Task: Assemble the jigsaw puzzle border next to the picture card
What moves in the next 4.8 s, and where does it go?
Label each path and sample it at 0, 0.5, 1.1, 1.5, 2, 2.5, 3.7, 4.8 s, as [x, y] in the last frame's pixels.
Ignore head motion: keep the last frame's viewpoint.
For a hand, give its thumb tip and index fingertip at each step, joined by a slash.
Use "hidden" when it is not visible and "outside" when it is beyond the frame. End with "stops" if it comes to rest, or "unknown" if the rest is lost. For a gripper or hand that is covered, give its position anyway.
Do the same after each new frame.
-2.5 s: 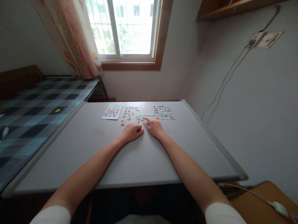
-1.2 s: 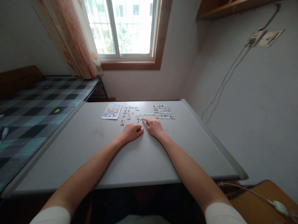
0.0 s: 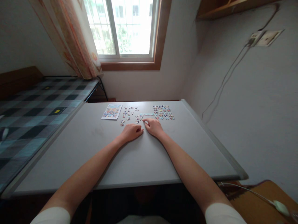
small jigsaw puzzle piece: [128, 119] [128, 119] [129, 119] [128, 119] [129, 119] [130, 119] [139, 121] [140, 120]
left hand: [143, 130]/[138, 134] [143, 130]/[138, 134] [130, 119]/[130, 116] [129, 120]/[128, 120] [131, 121]/[130, 121] [133, 122]/[131, 122] [139, 123]/[138, 123] [143, 128]/[141, 119]

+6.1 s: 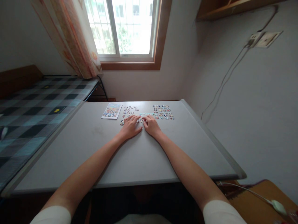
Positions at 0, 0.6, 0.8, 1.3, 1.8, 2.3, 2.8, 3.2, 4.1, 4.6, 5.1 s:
left hand: [141, 127]/[141, 117] [140, 125]/[140, 123] [140, 125]/[140, 123] [140, 125]/[140, 123] [140, 126]/[140, 123] [140, 125]/[140, 122] [130, 123]/[134, 118] [133, 124]/[133, 127] [134, 126]/[134, 128] [134, 126]/[134, 128] [137, 129]/[137, 131]

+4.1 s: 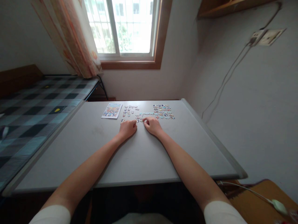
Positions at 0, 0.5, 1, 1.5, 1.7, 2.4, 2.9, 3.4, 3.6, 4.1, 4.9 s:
left hand: [134, 126]/[134, 128] [134, 126]/[134, 128] [137, 128]/[137, 130] [137, 128]/[137, 130] [137, 128]/[137, 130] [137, 128]/[137, 130] [137, 128]/[137, 130] [137, 128]/[137, 130] [137, 128]/[137, 130] [134, 119]/[133, 120] [130, 121]/[130, 123]

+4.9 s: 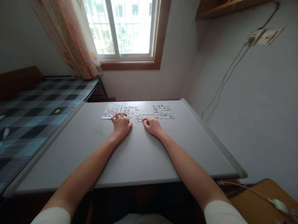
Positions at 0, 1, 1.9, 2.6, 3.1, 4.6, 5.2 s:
small jigsaw puzzle piece: hidden hidden [129, 119] [131, 120] [140, 120] stops
left hand: [130, 121]/[130, 123] [134, 121]/[132, 120] [130, 122]/[131, 121] [132, 121]/[132, 121] [141, 123]/[139, 123] [138, 125]/[140, 121] [139, 126]/[139, 125]

